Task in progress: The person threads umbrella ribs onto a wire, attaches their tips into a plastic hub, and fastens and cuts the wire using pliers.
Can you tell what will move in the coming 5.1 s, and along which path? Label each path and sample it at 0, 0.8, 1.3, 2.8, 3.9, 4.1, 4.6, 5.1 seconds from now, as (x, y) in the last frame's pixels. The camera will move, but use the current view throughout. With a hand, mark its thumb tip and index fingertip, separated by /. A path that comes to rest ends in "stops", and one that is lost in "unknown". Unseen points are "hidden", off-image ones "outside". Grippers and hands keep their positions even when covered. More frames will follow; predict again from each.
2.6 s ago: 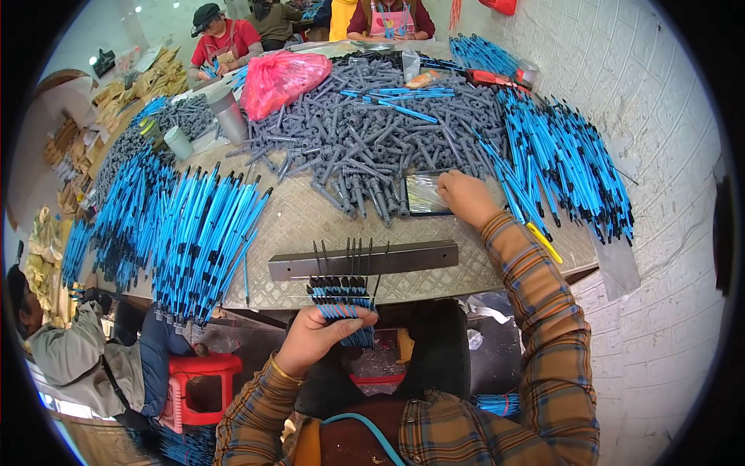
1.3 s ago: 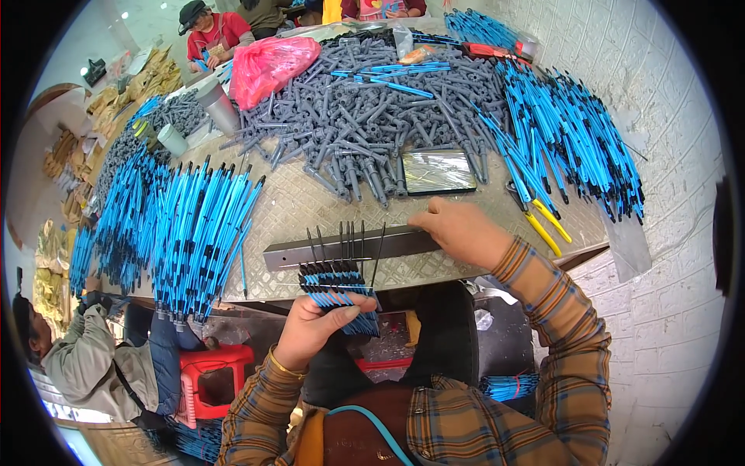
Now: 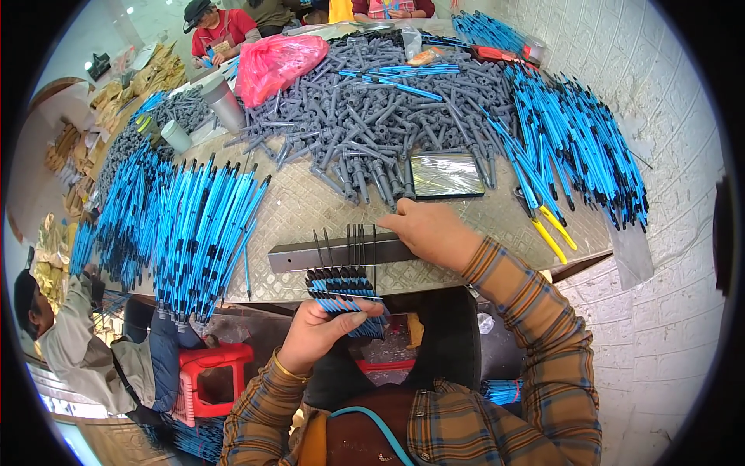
bundle of blue umbrella ribs: (347, 297) (337, 298) (327, 298) (341, 351) (373, 387) (366, 382) (363, 359) (359, 352)
thin metal wire: (370, 226) (341, 229) (328, 231) (351, 263) (385, 377) (376, 361) (365, 346) (362, 325)
left hand: (362, 317)/(374, 306) (352, 325)/(365, 314) (333, 327)/(348, 317) (332, 390)/(348, 379) (378, 421)/(383, 413) (373, 399)/(374, 391) (362, 367)/(359, 356) (364, 347)/(363, 338)
right hand: (405, 233)/(389, 225) (371, 231)/(358, 225) (351, 230)/(339, 226) (379, 300)/(360, 292) (383, 406)/(367, 386) (372, 408)/(359, 387) (355, 383)/(351, 353) (347, 367)/(351, 339)

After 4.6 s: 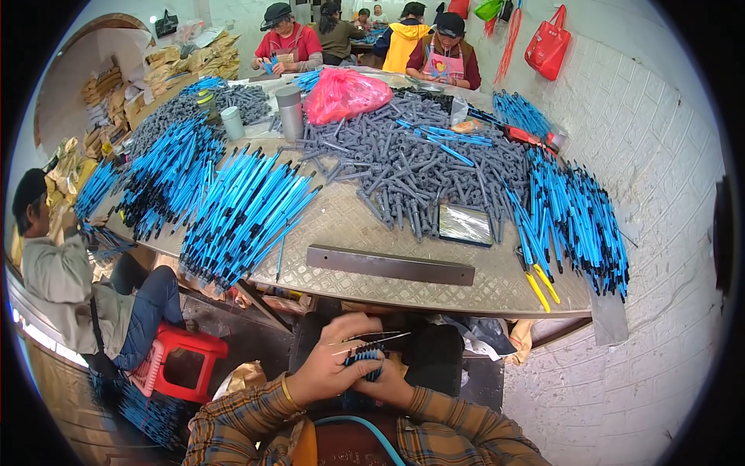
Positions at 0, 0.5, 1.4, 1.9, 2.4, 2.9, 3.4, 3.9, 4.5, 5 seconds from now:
bundle of blue umbrella ribs: (367, 359) (364, 353) (360, 352) (361, 348) (372, 352) (381, 354) (371, 361) (365, 350) (372, 350) (377, 346)
thin metal wire: (378, 340) (378, 324) (361, 306) (364, 305) (380, 310) (383, 321) (377, 324) (368, 307) hidden hidden
grey plastic hub: hidden hidden hidden hidden hidden hidden (358, 168) (337, 289) (333, 310) (335, 311)
left hand: (372, 358)/(371, 349) (376, 343)/(375, 336) (338, 310)/(339, 304) (337, 309)/(340, 306) (335, 270)/(339, 251) (351, 172)/(342, 169) (370, 159)/(362, 158) (329, 282)/(339, 275) (324, 304)/(334, 296) (329, 304)/(336, 298)
right hand: (348, 384)/(350, 357) (345, 368)/(353, 345) (348, 348)/(348, 347) (351, 346)/(347, 347) (362, 346)/(356, 346) (371, 350)/(366, 349) (361, 357)/(356, 353) (354, 348)/(350, 347) (364, 348)/(363, 345) (367, 344)/(364, 342)

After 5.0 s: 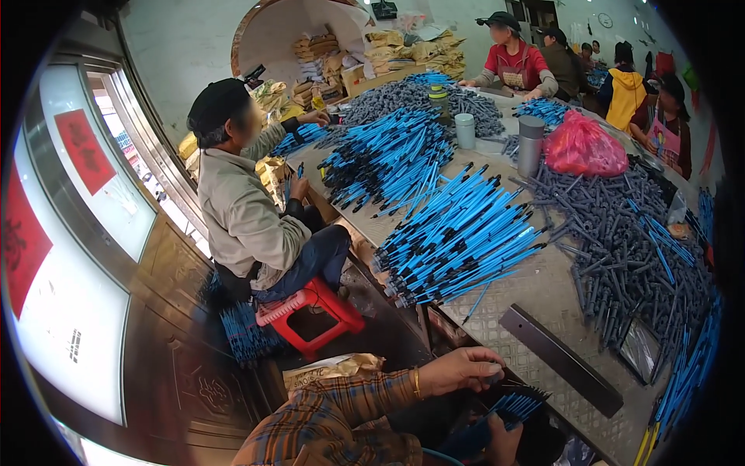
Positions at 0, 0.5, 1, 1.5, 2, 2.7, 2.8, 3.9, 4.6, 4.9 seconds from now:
grey plastic hub: (494, 375) (497, 377) (542, 342) (538, 331) (538, 330) (540, 329) (542, 329) (543, 331) (531, 325) (515, 356)
left hand: (494, 367)/(502, 363) (495, 373)/(505, 366) (543, 354)/(553, 336) (540, 340)/(550, 324) (542, 337)/(549, 324) (544, 337)/(549, 321) (545, 335)/(551, 319) (549, 339)/(554, 323) (536, 329)/(545, 318) (511, 340)/(524, 342)

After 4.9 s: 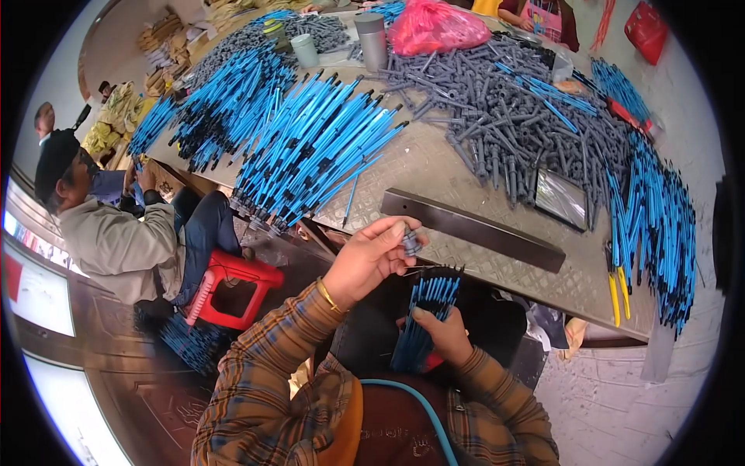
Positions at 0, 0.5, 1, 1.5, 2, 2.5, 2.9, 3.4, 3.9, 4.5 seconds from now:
bundle of blue umbrella ribs: (424, 318) (417, 317) (416, 317) (413, 319) (414, 324) (410, 325) (410, 327) (412, 327) (411, 330) (404, 326)
grey plastic hub: (410, 241) (398, 259) (395, 259) (393, 258) (397, 262) (395, 267) (395, 269) (399, 274) (403, 273) (397, 278)
left hand: (396, 226)/(415, 224) (386, 245)/(402, 237) (387, 246)/(404, 240) (394, 274)/(404, 254) (395, 282)/(402, 259) (394, 287)/(398, 265) (391, 288)/(400, 260) (396, 293)/(403, 262) (403, 295)/(411, 266) (394, 295)/(413, 272)
right hand: (415, 312)/(411, 308) (407, 311)/(404, 308) (406, 312)/(403, 309) (401, 314)/(398, 310) (399, 317)/(395, 316) (397, 318)/(394, 314) (400, 317)/(395, 315) (402, 315)/(394, 315) (403, 313)/(392, 324) (400, 313)/(385, 307)

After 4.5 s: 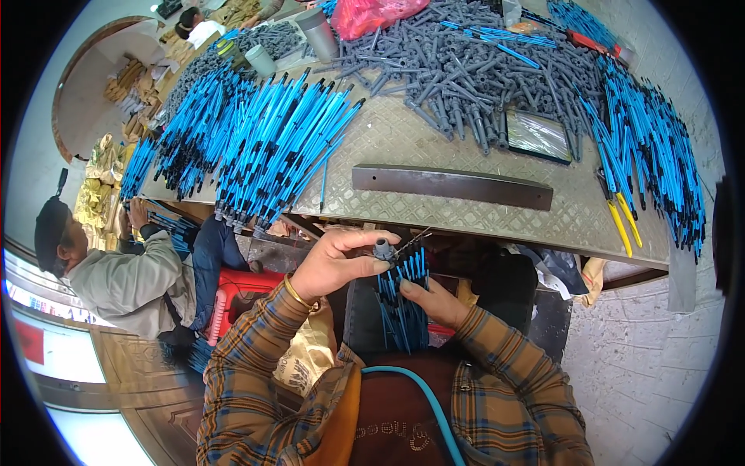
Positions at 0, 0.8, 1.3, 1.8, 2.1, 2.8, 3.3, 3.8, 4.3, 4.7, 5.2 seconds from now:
thin metal wire: (411, 241) (413, 247) (421, 248) (414, 248) (431, 255) (423, 244) (424, 250) (414, 249) (412, 251) (410, 252) (404, 244)
grey plastic hub: (384, 249) (385, 250) (391, 252) (391, 256) (404, 261) (401, 253) (399, 254) (396, 252) (389, 250) (390, 258) (389, 249)
left hand: (385, 267)/(399, 241) (384, 278)/(386, 248) (393, 269)/(397, 246) (397, 277)/(402, 255) (412, 278)/(413, 256) (399, 268)/(412, 250) (414, 269)/(415, 254) (410, 271)/(412, 247) (395, 269)/(402, 237) (392, 278)/(402, 241) (392, 264)/(397, 232)
right hand: (400, 286)/(387, 284) (400, 288)/(392, 288) (413, 292)/(414, 277) (409, 294)/(398, 280) (419, 298)/(416, 284) (418, 289)/(405, 286) (421, 289)/(412, 287) (427, 285)/(415, 294) (423, 281)/(420, 280) (417, 289)/(417, 290) (415, 282)/(415, 285)

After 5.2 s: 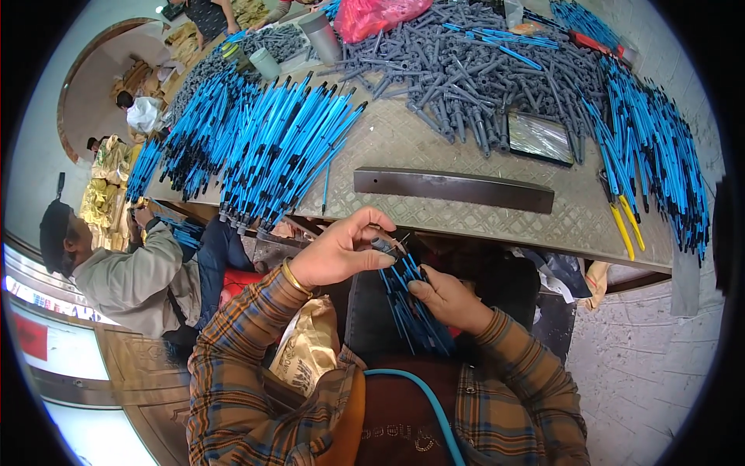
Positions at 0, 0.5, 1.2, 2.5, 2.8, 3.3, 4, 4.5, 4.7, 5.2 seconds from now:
bundle of blue umbrella ribs: (413, 303) (413, 300) (414, 301) (414, 299) (421, 306) (423, 315) (419, 308) (418, 311) (418, 318) (423, 327)
thin metal wire: (400, 243) (399, 241) (403, 247) (402, 247) (408, 250) (419, 251) (399, 252) (399, 259) (398, 265) hidden
grey plastic hub: (385, 248) (384, 243) (389, 251) (389, 248) (395, 252) (404, 259) (382, 257) (384, 262) (384, 270) (386, 276)
left hand: (388, 263)/(393, 232) (388, 261)/(393, 233) (390, 269)/(398, 240) (392, 263)/(398, 238) (397, 269)/(407, 242) (418, 267)/(416, 260) (393, 263)/(404, 254) (394, 266)/(401, 255) (400, 276)/(398, 262) (407, 276)/(401, 273)
right hand: (412, 282)/(413, 285) (407, 281)/(413, 280) (407, 293)/(411, 291) (410, 290)/(407, 291) (417, 285)/(422, 291) (422, 293)/(426, 289) (420, 287)/(422, 278) (418, 303)/(424, 297) stops

